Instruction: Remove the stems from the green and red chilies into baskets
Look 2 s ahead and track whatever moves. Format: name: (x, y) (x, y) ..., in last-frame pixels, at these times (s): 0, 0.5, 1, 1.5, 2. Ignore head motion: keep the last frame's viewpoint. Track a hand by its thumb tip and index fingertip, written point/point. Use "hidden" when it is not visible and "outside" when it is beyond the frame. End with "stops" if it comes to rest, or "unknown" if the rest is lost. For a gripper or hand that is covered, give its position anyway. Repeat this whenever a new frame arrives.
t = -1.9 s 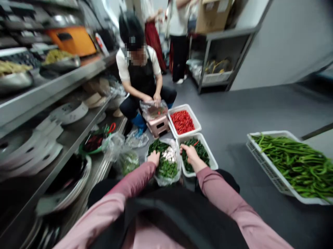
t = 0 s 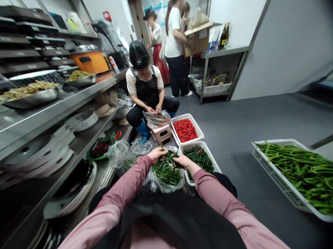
left hand: (170, 152)/(167, 152) (170, 151)/(168, 152) (169, 152)/(167, 153) (175, 157)/(171, 157) (176, 156)/(170, 157)

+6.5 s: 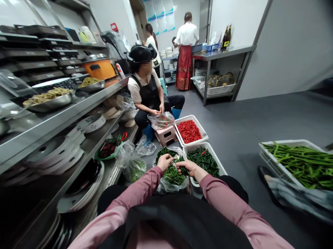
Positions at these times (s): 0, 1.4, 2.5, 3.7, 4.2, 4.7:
left hand: (174, 158)/(171, 160) (174, 160)/(171, 164) (178, 173)/(178, 160) (160, 165)/(163, 164) (169, 170)/(167, 170) (170, 165)/(168, 168)
right hand: (175, 164)/(178, 167) (176, 167)/(177, 166) (177, 172)/(178, 168) unknown

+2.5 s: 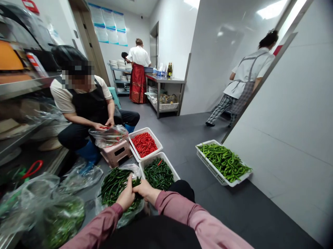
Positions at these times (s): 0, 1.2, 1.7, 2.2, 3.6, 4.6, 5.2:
left hand: (132, 193)/(131, 177) (107, 191)/(112, 188) (121, 193)/(118, 194) (121, 186)/(118, 191) (122, 199)/(123, 194) (121, 181)/(120, 180) (123, 180)/(122, 185)

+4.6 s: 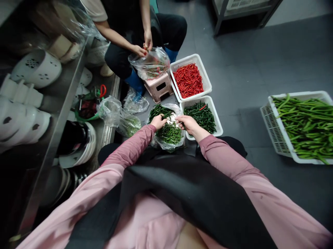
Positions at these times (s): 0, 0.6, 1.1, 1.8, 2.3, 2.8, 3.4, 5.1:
handful of green chilies: (181, 124) (177, 123) (176, 120) (172, 126) (174, 123) (177, 120) (180, 123) (177, 128)
left hand: (167, 120)/(166, 118) (169, 121)/(168, 126) (170, 120)/(166, 124) (163, 111)/(163, 117) (169, 117)/(167, 122) (171, 117)/(167, 122) (176, 127)/(180, 123) (176, 113)/(172, 121)
right hand: (175, 120)/(176, 119) (170, 115)/(174, 117) (171, 117)/(173, 116) (166, 123)/(169, 125) unknown

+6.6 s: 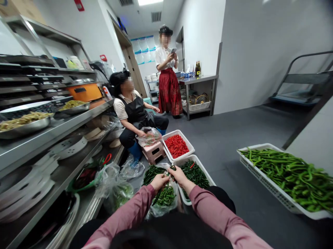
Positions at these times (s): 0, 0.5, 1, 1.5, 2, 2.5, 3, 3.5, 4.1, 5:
handful of green chilies: (173, 172) (175, 180) (171, 187) (170, 186) (172, 173) (170, 175) (168, 182) (167, 184) (167, 179) (167, 177)
left hand: (173, 175)/(167, 181) (169, 172)/(166, 177) (167, 168)/(164, 176) (165, 174)/(162, 181) (149, 183)/(148, 184) (154, 187)/(150, 187) (160, 185)/(157, 189) (162, 174)/(162, 177) (166, 177)/(163, 185) (165, 187)/(167, 189)
right hand: (166, 168)/(169, 170) (168, 171)/(172, 176) (165, 182)/(165, 185) (164, 188)/(165, 190) (169, 169)/(168, 167) (163, 171)/(166, 170) (162, 177)/(164, 177) (160, 179)/(162, 179) (161, 176)/(164, 175) (161, 173)/(163, 171)

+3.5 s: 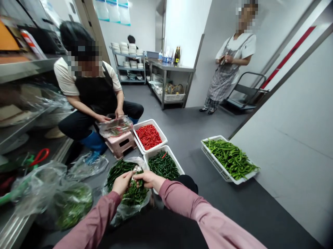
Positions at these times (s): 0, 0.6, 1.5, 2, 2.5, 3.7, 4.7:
clear plastic bag of green chilies: (129, 187) (129, 187) (129, 187) (128, 183) (127, 183) (126, 180) (126, 180)
handful of green chilies: (139, 181) (141, 175) (140, 172) (140, 169) (141, 169) (143, 168) (140, 169)
left hand: (135, 170)/(134, 172) (139, 174)/(136, 182) (137, 183)/(139, 184) (113, 164)/(112, 165) (111, 167)/(112, 169) (130, 163)/(127, 166) (138, 178)/(133, 185)
right hand: (132, 176)/(134, 175) (133, 173)/(136, 171) (133, 169)/(136, 166) (134, 167)/(137, 165) (136, 165)/(138, 164) (138, 167)/(138, 164) (135, 163)/(137, 162)

